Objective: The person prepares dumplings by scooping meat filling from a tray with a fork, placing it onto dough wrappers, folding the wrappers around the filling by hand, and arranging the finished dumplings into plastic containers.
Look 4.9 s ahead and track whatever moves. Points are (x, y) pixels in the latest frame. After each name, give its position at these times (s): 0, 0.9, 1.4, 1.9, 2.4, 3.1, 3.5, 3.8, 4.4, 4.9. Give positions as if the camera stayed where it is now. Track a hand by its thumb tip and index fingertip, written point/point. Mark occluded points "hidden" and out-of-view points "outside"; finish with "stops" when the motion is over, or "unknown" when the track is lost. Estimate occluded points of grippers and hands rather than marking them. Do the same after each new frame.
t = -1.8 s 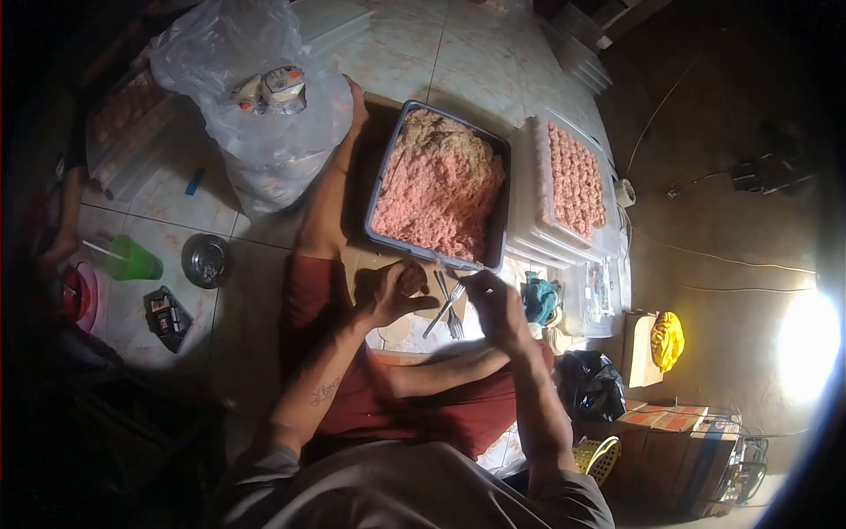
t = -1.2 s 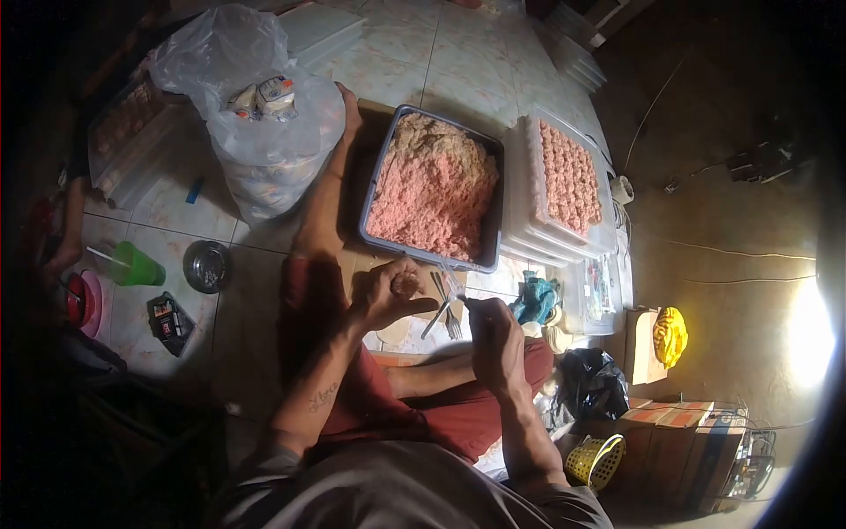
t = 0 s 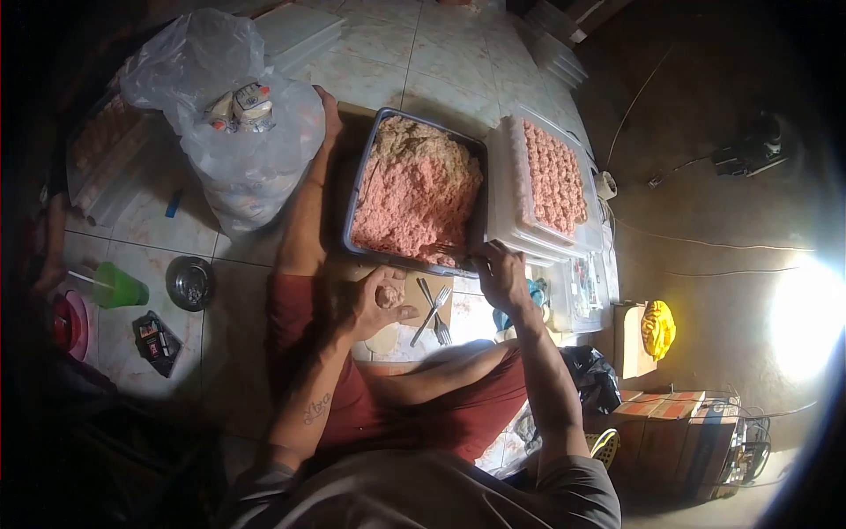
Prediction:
metal fork: (456, 254) (431, 301) (430, 308) (427, 311) (416, 306) (443, 234) (443, 234) (443, 234) (426, 232) (460, 242)
meat dumpling: (387, 295) (411, 291) (412, 297) (416, 299) (415, 296) (581, 224) (580, 226) (584, 221) hidden hidden
left hand: (415, 310)/(399, 282) (432, 306)/(416, 285) (431, 314)/(421, 285) (444, 309)/(424, 297) (439, 315)/(425, 293) (406, 283)/(403, 278) (394, 281)/(387, 281) (391, 285)/(385, 285) (384, 313)/(384, 287) (390, 301)/(381, 292)
right hand: (479, 261)/(470, 254) (461, 323)/(452, 317) (461, 332)/(453, 323) (460, 331)/(456, 321) (447, 334)/(445, 327) (575, 233)/(575, 221) (584, 230)/(579, 234) (588, 226)/(585, 230) (438, 233)/(436, 230) (465, 237)/(468, 232)

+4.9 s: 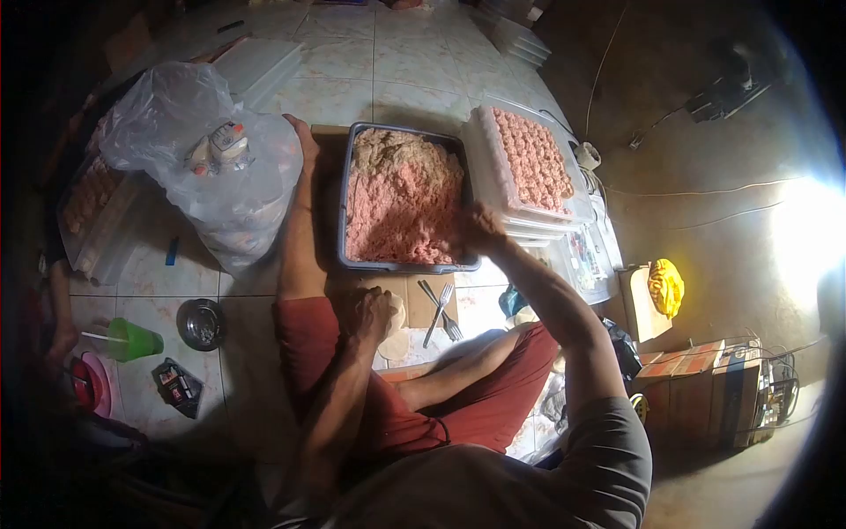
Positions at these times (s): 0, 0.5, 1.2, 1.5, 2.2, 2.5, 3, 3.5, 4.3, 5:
metal fork: (452, 238) (456, 243) (456, 251) (476, 254) (431, 283) (427, 258) (476, 256) (467, 253) (453, 249) (436, 295)
dumpling wrapper with meat filling: (394, 311) (395, 315) (412, 324) (426, 284) (385, 262) (412, 273) (410, 288) (408, 283) (399, 321) (411, 302)
left hand: (395, 308)/(384, 300) (399, 313)/(395, 308) (415, 314)/(414, 313) (417, 262)/(434, 268) (351, 235)/(395, 228) (399, 242)/(421, 238) (407, 255)/(427, 254) (388, 241)/(434, 255) (383, 287)/(411, 305) (372, 265)/(429, 278)
right hand: (456, 232)/(458, 228) (467, 252)/(462, 249) (467, 246)/(467, 248) (488, 257)/(484, 251) (458, 305)/(456, 295) (454, 281)/(453, 273) (487, 276)/(487, 267) (478, 264)/(477, 257) (473, 241)/(466, 240) (458, 300)/(445, 292)

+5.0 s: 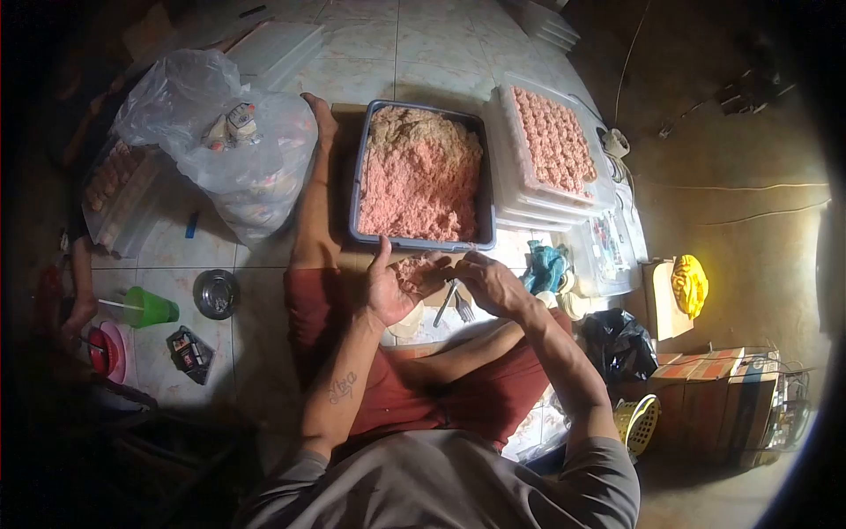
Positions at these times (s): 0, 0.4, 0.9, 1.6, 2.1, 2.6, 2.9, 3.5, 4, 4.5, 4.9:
metal fork: (443, 271) (423, 282) (422, 289) (431, 276) (451, 276) (440, 287) (420, 290) (438, 303) (426, 306) (469, 298) (468, 298)
dumpling wrapper with meat filling: (416, 276) (415, 275) (418, 288) (426, 295) (426, 272) (424, 282) (421, 283) (428, 282) (438, 291) (422, 282) (422, 281)
left hand: (379, 238)/(437, 254) (380, 248)/(425, 255) (388, 255)/(432, 261) (445, 305)/(447, 292) (449, 285)/(430, 266) (436, 288)/(422, 272) (441, 298)/(433, 276) (460, 297)/(446, 262) (462, 305)/(451, 287) (445, 289)/(424, 275) (453, 299)/(436, 276)
right hand: (465, 277)/(452, 269) (453, 297)/(447, 286) (460, 310)/(453, 296) (476, 270)/(463, 269) (479, 292)/(471, 289) (466, 308)/(460, 300) (459, 311)/(453, 300) (466, 318)/(464, 305) (442, 319)/(438, 309) (505, 311)/(500, 307) (491, 305)/(491, 308)

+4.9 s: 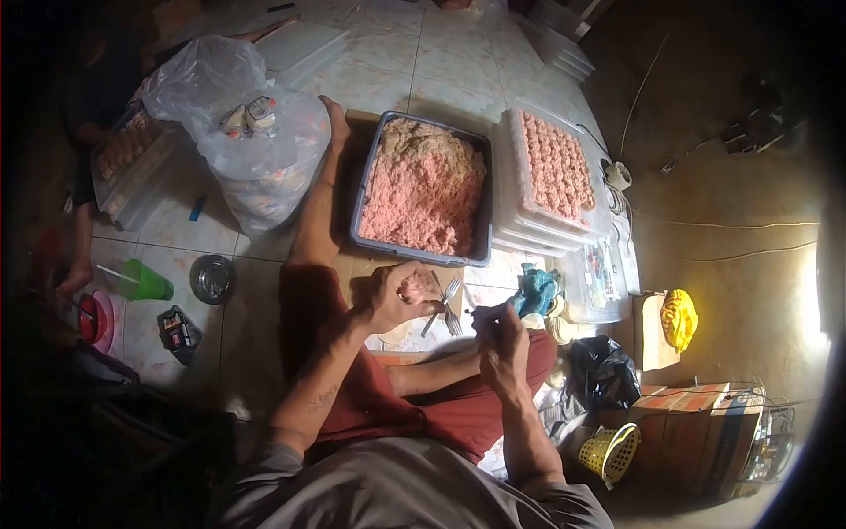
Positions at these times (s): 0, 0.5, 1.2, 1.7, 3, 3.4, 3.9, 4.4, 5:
metal fork: (457, 311) (437, 297) (437, 306) (457, 306) (467, 214) (467, 214) (467, 214) (452, 221) (463, 227)
dumpling wrapper with meat filling: (415, 287) (418, 290) (420, 295) (416, 297) (542, 239) (589, 208) (589, 210) hidden hidden
left hand: (443, 307)/(429, 284) (430, 293)/(428, 274) (439, 315)/(432, 291) (437, 314)/(434, 292) (441, 274)/(439, 242) (402, 258)/(404, 253) (405, 269)/(401, 262) (393, 306)/(394, 283) (418, 306)/(415, 299)
right hand: (479, 317)/(478, 319) (463, 313)/(462, 316) (461, 321)/(461, 322) (478, 320)/(478, 322) (537, 248)/(539, 237) (589, 209)/(589, 206) (587, 208)/(584, 214) (465, 209)/(466, 203) (464, 229)/(467, 224)

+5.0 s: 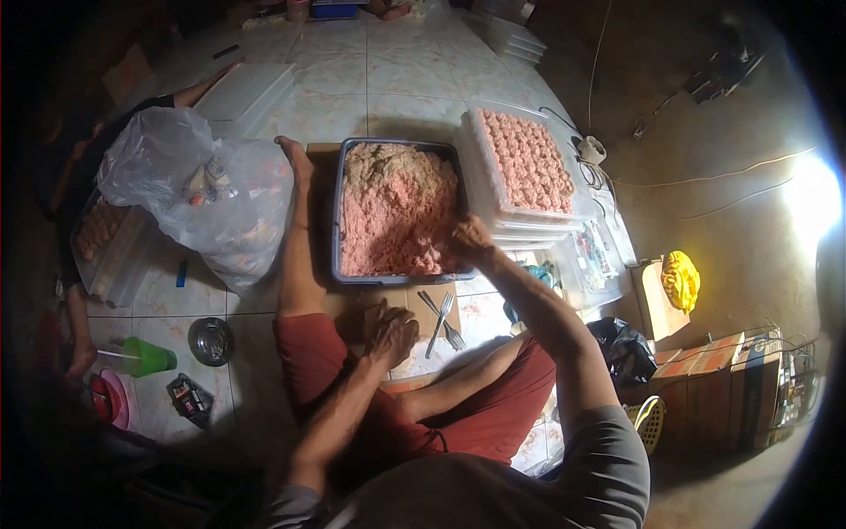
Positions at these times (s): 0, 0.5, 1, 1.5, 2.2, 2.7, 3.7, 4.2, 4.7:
metal fork: (444, 242) (451, 243) (450, 240) (413, 313) (411, 332) (417, 334) (446, 300) (438, 323) (432, 326)
dumpling wrapper with meat filling: (397, 324) (410, 327) (409, 315) (397, 299) (398, 318) (391, 330) (387, 315) (392, 313) (380, 318)
left hand: (414, 332)/(411, 325) (418, 324)/(414, 317) (398, 288)/(420, 297) (348, 273)/(407, 261) (347, 300)/(398, 290) (347, 301)/(405, 307) (412, 324)/(409, 313) (424, 328)/(396, 303) (412, 328)/(389, 303)
right hand: (445, 244)/(447, 239) (450, 241)/(455, 241) (465, 242)/(462, 242) (435, 325)/(428, 318) (426, 351)/(421, 342) (446, 344)/(432, 335) (452, 317)/(438, 316) (449, 340)/(438, 332) (445, 346)/(436, 335)

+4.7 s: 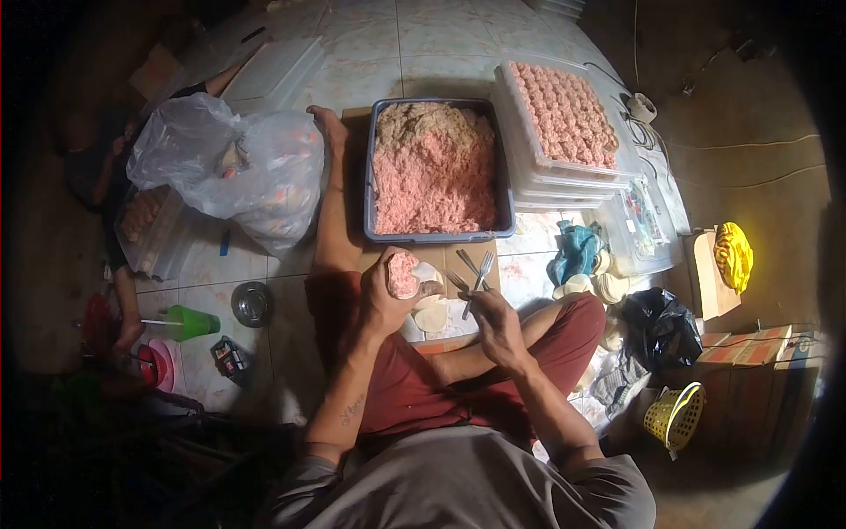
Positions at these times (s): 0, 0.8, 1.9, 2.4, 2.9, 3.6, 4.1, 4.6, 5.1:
metal fork: (461, 286) (453, 314) (454, 301) (445, 296) (474, 296) (470, 292) (464, 293) (473, 245) (489, 193)
dumpling wrapper with meat filling: (402, 275) (409, 282) (419, 282) (426, 289) (428, 279) (424, 283) (422, 276) (398, 273) (512, 218)
left hand: (436, 286)/(412, 260) (438, 304)/(424, 280) (436, 289)/(421, 274) (454, 292)/(433, 279) (453, 292)/(438, 275) (448, 294)/(434, 279) (452, 281)/(431, 272) (431, 279)/(412, 265) (449, 251)/(438, 213)
right hand: (474, 307)/(465, 295) (456, 331)/(445, 325) (481, 321)/(480, 316) (474, 314)/(477, 315) (484, 309)/(488, 309) (484, 312)/(485, 307) (482, 313)/(482, 307) (494, 271)/(493, 264) (505, 233)/(507, 207)

